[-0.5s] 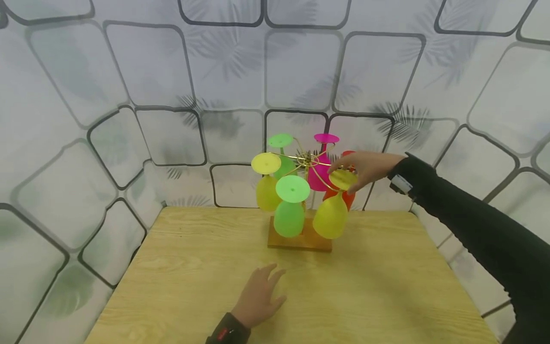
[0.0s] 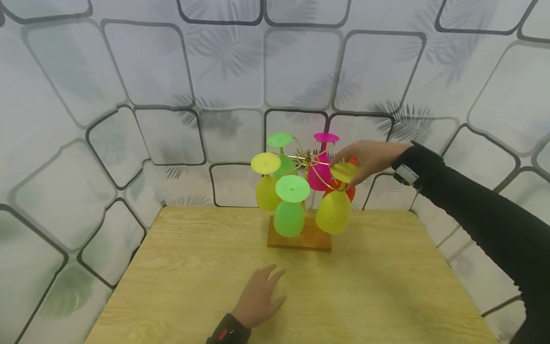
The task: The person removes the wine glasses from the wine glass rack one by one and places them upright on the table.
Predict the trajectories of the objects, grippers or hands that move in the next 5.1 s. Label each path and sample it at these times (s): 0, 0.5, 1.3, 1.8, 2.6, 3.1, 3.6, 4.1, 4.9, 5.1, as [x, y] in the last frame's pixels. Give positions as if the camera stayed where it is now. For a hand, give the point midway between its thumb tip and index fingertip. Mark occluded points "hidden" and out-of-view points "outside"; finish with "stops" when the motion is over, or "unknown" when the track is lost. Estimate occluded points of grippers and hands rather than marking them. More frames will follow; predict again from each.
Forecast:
yellow plastic wine glass: [336, 204] [336, 202] [322, 198] [325, 190] [327, 189] [343, 196] [368, 203] [392, 227] [362, 253] [356, 249]
right hand: [340, 178] [340, 176] [323, 172] [325, 164] [328, 163] [347, 170] [373, 178] [392, 208] [397, 240] [393, 250]

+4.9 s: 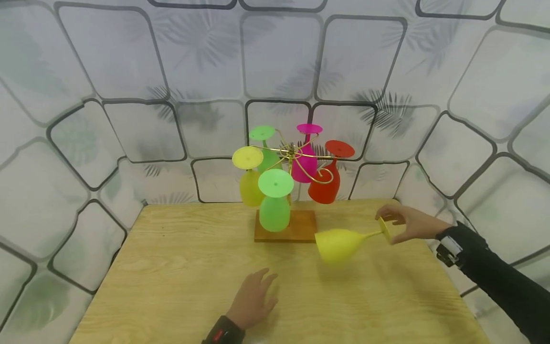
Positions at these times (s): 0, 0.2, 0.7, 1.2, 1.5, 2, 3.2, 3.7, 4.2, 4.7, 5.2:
yellow plastic wine glass: [348, 243] [342, 240] [318, 244] [309, 249] [305, 252] [267, 254] [182, 224] [187, 225] stops
left hand: [277, 285] [277, 285] [289, 262] [305, 250] [300, 249] [260, 249] [183, 219] [190, 214] [243, 231] [272, 247] [285, 211]
right hand: [381, 229] [378, 239] [343, 255] [323, 259] [317, 258] [320, 259] [328, 258] [328, 257] [329, 252] [325, 237] [302, 227]

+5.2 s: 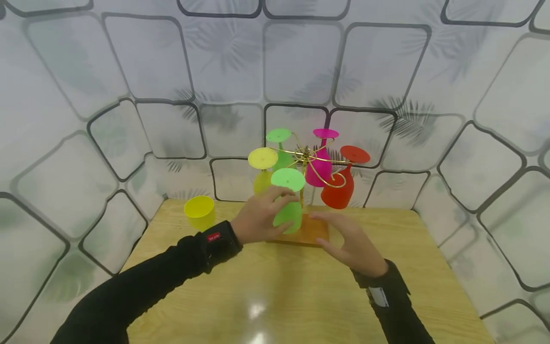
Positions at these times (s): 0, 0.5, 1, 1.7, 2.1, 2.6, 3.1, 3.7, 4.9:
green plastic wine glass: [288, 204] [285, 204] [286, 204] [289, 204] [291, 199] [282, 197] [285, 194] [293, 195] [257, 238]
left hand: [295, 212] [297, 184] [294, 185] [296, 182] [298, 176] [290, 172] [294, 171] [304, 172] [267, 214]
right hand: [312, 229] [298, 240] [288, 258] [286, 266] [287, 267] [287, 267] [287, 266] [287, 267] [307, 276]

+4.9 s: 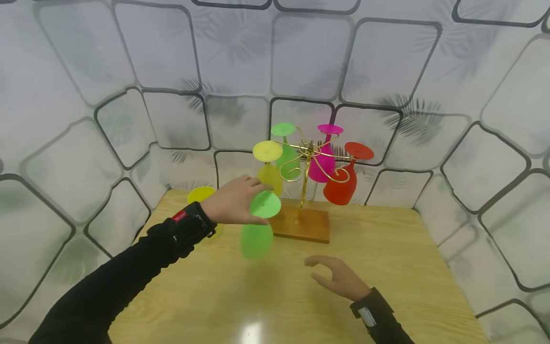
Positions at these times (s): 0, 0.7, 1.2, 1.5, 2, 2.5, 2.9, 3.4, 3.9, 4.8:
yellow plastic wine glass: [202, 199] [202, 199] [202, 199] [202, 199] [202, 199] [202, 199] [202, 199] [202, 199] [194, 204] [192, 204]
green plastic wine glass: [259, 230] [275, 251] [298, 225] [306, 222] [306, 228] [290, 241] [262, 224] [234, 211] [226, 211] [223, 208]
left hand: [270, 206] [254, 232] [261, 241] [272, 246] [280, 250] [288, 230] [263, 216] [234, 199] [224, 200] [225, 212]
right hand: [307, 269] [324, 258] [339, 246] [326, 231] [319, 224] [301, 236] [305, 238] [309, 242] stops

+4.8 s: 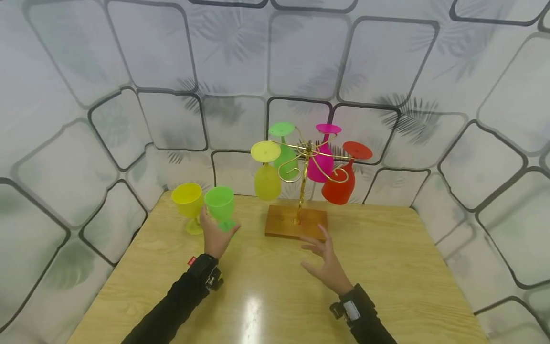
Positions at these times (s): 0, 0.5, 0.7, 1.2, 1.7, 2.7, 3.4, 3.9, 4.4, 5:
red plastic wine glass: [343, 177] [343, 177] [343, 177] [343, 177] [343, 177] [345, 170] [337, 167] [332, 164] [348, 162] [381, 203]
left hand: [223, 213] [263, 230] [279, 235] [298, 253] [305, 281] [300, 282] [298, 282] [295, 281] [294, 282] [297, 287]
right hand: [310, 243] [312, 243] [314, 243] [343, 213] [350, 146] [348, 142] [338, 137] [331, 134] [348, 133] [381, 178]

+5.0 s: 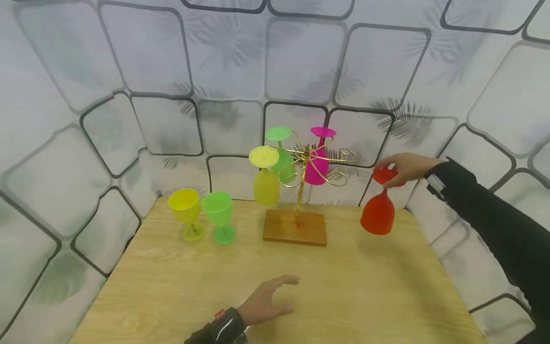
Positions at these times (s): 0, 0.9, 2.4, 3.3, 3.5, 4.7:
red plastic wine glass: [379, 205] [296, 245] [309, 246] [371, 214] stops
left hand: [297, 292] [283, 274] [285, 250] [280, 260] [280, 259] [261, 123]
right hand: [378, 181] [333, 241] [315, 237] [376, 204] [375, 205] [388, 224]

